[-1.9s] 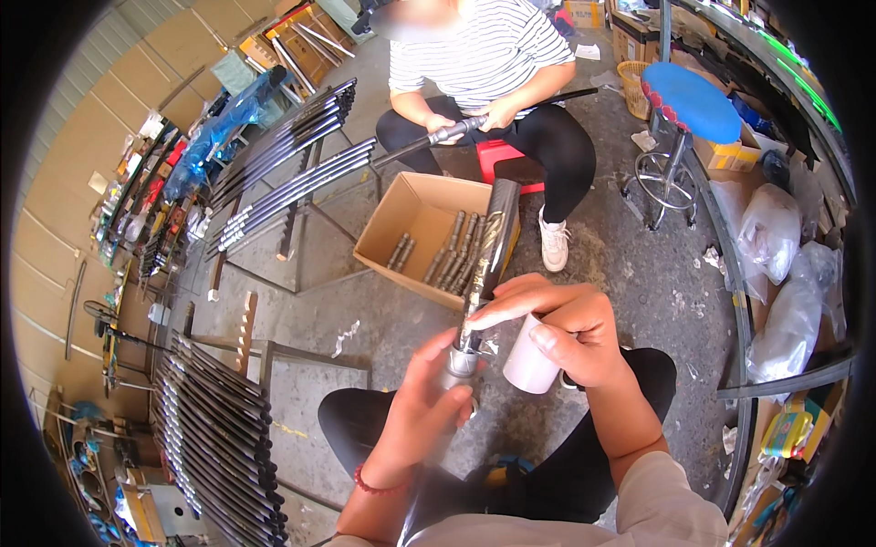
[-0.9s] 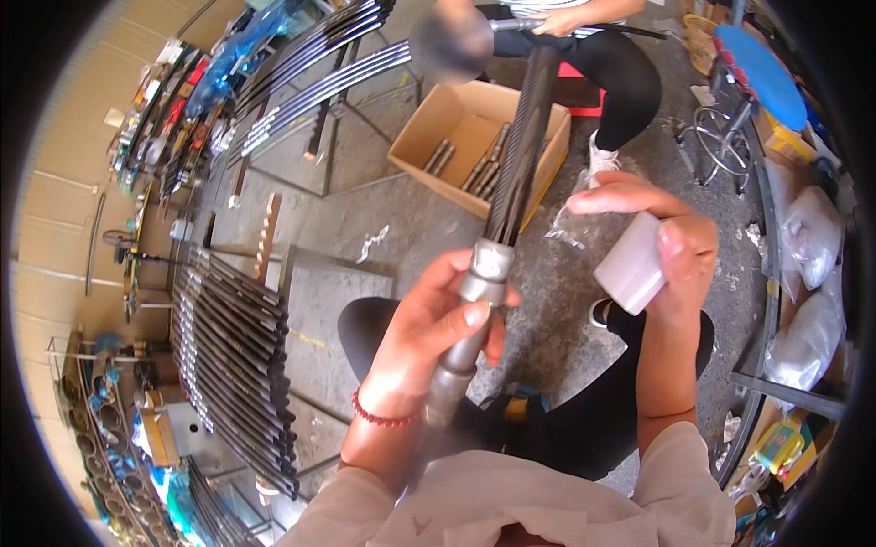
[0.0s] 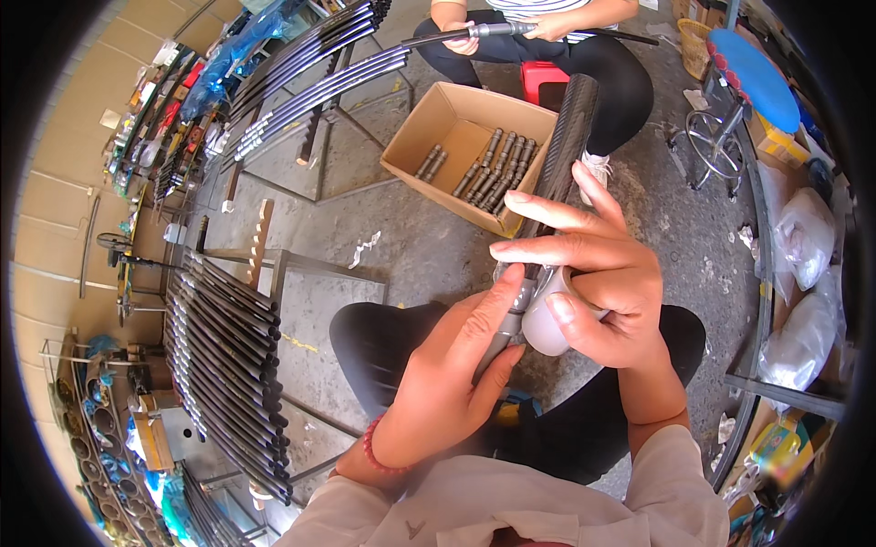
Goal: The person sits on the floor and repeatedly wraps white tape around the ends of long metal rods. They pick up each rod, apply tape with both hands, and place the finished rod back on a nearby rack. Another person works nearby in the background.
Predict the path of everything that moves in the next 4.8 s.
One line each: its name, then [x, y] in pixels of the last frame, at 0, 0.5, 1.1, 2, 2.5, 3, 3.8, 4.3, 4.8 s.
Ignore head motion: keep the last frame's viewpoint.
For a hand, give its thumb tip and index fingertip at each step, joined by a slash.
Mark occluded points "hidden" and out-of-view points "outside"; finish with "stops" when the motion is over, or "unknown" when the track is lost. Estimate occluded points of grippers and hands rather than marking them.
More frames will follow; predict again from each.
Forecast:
roll of white translucent tape: [553, 316] [569, 286] [561, 295] [573, 286] [587, 252] [604, 259] [622, 242] [622, 237] [630, 259]
black rod with silver fitting: [501, 335] [480, 314] [479, 345] [491, 325] [508, 312] [515, 314] [529, 300] [524, 287] [532, 287]
left hand: [514, 352]/[517, 270] [496, 335]/[474, 237] [433, 333]/[519, 309] [507, 366]/[502, 245] [538, 348]/[502, 247] [502, 343]/[513, 250] [458, 363]/[513, 387] [496, 358]/[513, 341] [463, 358]/[505, 396]
right hand: [546, 295]/[598, 310] [541, 287]/[573, 284] [565, 287]/[512, 280] [572, 269]/[532, 279] [594, 219]/[538, 218] [637, 238]/[543, 216] [669, 222]/[556, 194] [658, 222]/[568, 176] [663, 245]/[569, 185]

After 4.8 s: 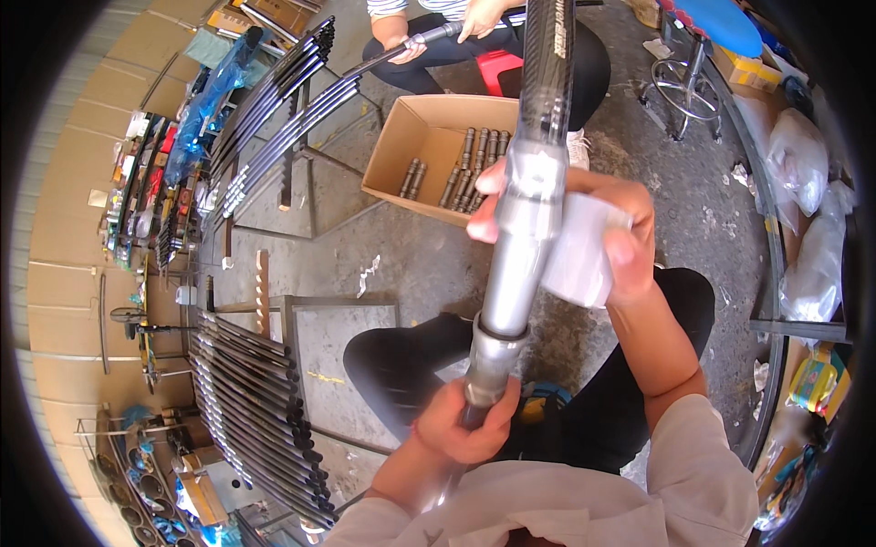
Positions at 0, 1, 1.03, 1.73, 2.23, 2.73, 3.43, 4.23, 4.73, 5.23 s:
roll of white translucent tape: [584, 250] [572, 213] [573, 208] [582, 249] [540, 271] [502, 253] [547, 220] [587, 265] [587, 288] [578, 282]
black rod with silver fitting: [511, 290] [522, 236] [522, 224] [521, 249] [519, 274] [524, 269] [500, 230] [540, 234] [548, 231] [549, 208]
left hand: [454, 371]/[504, 401] [483, 350]/[510, 342] [486, 351]/[508, 340] [456, 359]/[495, 403] [471, 338]/[501, 341] [485, 374]/[488, 367] [458, 331]/[477, 319] [476, 348]/[514, 381] [465, 342]/[514, 397] [491, 332]/[532, 343]
right hand: [615, 228]/[508, 188] [596, 183]/[516, 178] [590, 181]/[518, 175] [594, 224]/[509, 200] [547, 246]/[511, 268] [500, 231]/[465, 239] [556, 193]/[507, 190] [630, 236]/[525, 196] [639, 251]/[509, 227] [622, 236]/[506, 210]

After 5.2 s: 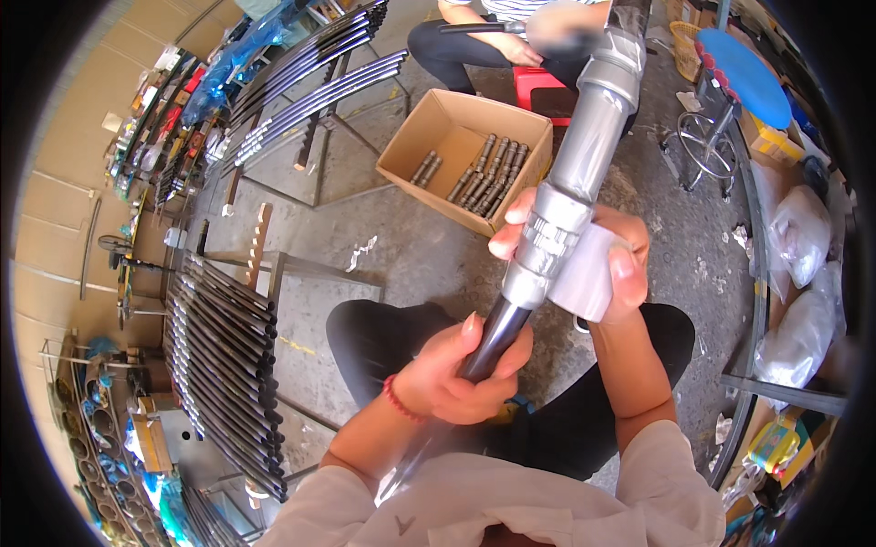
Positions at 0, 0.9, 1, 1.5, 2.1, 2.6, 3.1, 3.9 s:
roll of white translucent tape: [583, 272] [582, 272] [587, 241] [585, 230] [580, 254] [567, 270] [483, 321] [471, 324]
black rod with silver fitting: [564, 208] [573, 163] [568, 157] [577, 148] [566, 158] [553, 166] [489, 210] [432, 244]
left hand: [493, 308]/[525, 331] [470, 309]/[506, 356] [498, 311]/[517, 314] [498, 317]/[495, 302] [471, 329]/[495, 360] [448, 327]/[487, 365] [465, 310]/[441, 295] [444, 359]/[408, 319]
right hand: [628, 236]/[529, 199] [622, 253]/[527, 204] [609, 225]/[541, 185] [586, 211]/[546, 174] [597, 233]/[537, 205] [568, 256]/[517, 236] [471, 306]/[474, 292] [466, 292]/[463, 326]

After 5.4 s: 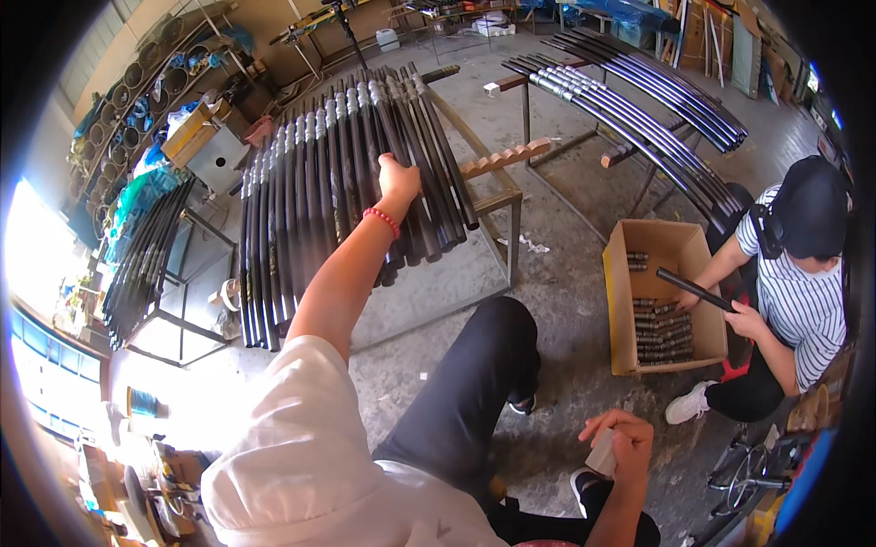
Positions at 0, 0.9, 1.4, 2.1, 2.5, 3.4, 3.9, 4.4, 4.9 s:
roll of white translucent tape: [604, 451] [684, 440] [732, 460] [724, 482] [731, 489] [697, 506] [671, 503] [709, 506] [684, 469]
left hand: [408, 169]/[389, 156] [486, 179]/[492, 159] [689, 501]/[743, 430] [701, 503]/[736, 452] [716, 488]/[744, 471] [727, 475]/[724, 453] [696, 436]/[709, 434] [608, 339]/[610, 332] [505, 326]/[509, 305]
right hand: [610, 437]/[596, 446] [695, 432]/[679, 435] [730, 486]/[726, 469] [730, 507]/[716, 498] [715, 506]/[718, 502] [660, 523]/[691, 519] [645, 521]/[672, 517] [716, 505]/[707, 511] [675, 465]/[678, 489]

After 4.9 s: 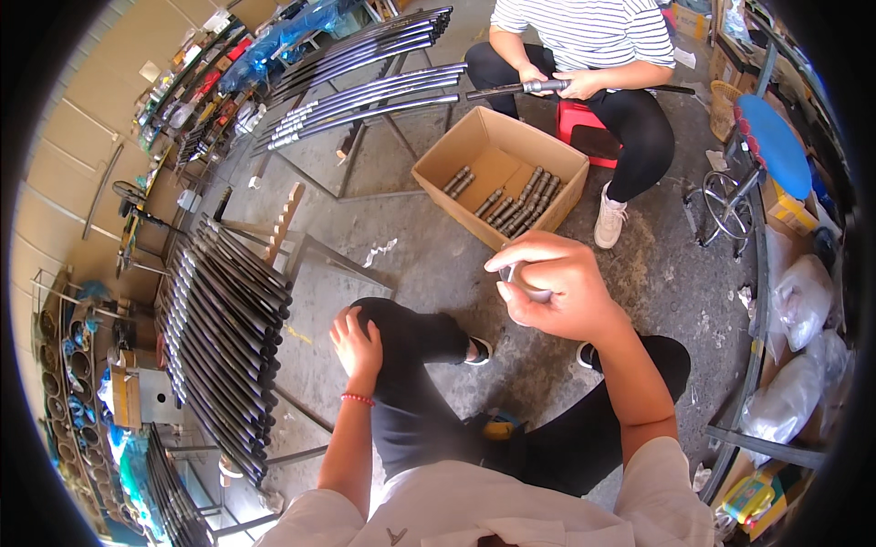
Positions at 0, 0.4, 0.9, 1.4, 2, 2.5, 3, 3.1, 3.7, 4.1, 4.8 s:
roll of white translucent tape: [527, 282] [494, 302] [512, 296] [544, 288] [544, 281] [530, 268] [726, 246] [735, 250] [712, 267] [683, 268] [609, 277]
black rod with silver fitting: [355, 115] [355, 115] [355, 115] [348, 120] [271, 153] [231, 114] [477, 227] [523, 271] [552, 310] [515, 303] [536, 306]
left hand: [370, 324]/[357, 309] [377, 322]/[364, 306] [393, 181]/[411, 177] [427, 98]/[438, 103] [422, 215]/[411, 200] [293, 221]/[287, 185] [434, 367]/[437, 352] [452, 392]/[452, 377] [572, 337]/[566, 238] [571, 295]/[556, 219] [558, 302]/[565, 238]
right hand: [509, 289]/[552, 299] [483, 310]/[507, 311] [503, 304]/[522, 305] [533, 292]/[548, 292] [534, 282]/[549, 283] [516, 268]/[529, 272] [764, 227]/[703, 216] [772, 228]/[716, 214] [751, 252]/[688, 251] [718, 250]/[665, 280] [601, 252]/[624, 286]

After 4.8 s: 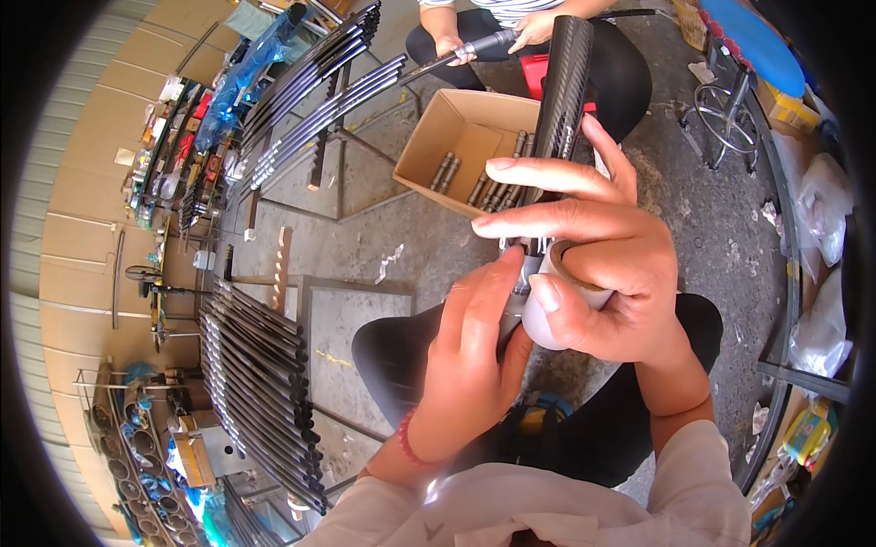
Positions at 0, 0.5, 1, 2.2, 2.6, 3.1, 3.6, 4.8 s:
roll of white translucent tape: [563, 298] [569, 275] [583, 283] [596, 306] [586, 237] [598, 259] [632, 210] [609, 217]
black rod with silver fitting: [509, 321] [473, 311] [491, 357] [494, 389] [507, 311] [509, 335] [535, 296] [527, 263]
left hand: [528, 317]/[506, 253] [505, 312]/[461, 225] [449, 312]/[540, 286] [469, 375]/[578, 318] [531, 339]/[485, 243] [489, 356]/[526, 244] [507, 382]/[525, 348] [504, 348]/[509, 328]
right hand: [534, 279]/[594, 296] [542, 280]/[575, 272] [569, 294]/[564, 273] [623, 286]/[529, 290] [575, 203]/[533, 204] [623, 225]/[534, 219] [659, 178]/[571, 163] [623, 186]/[565, 152]

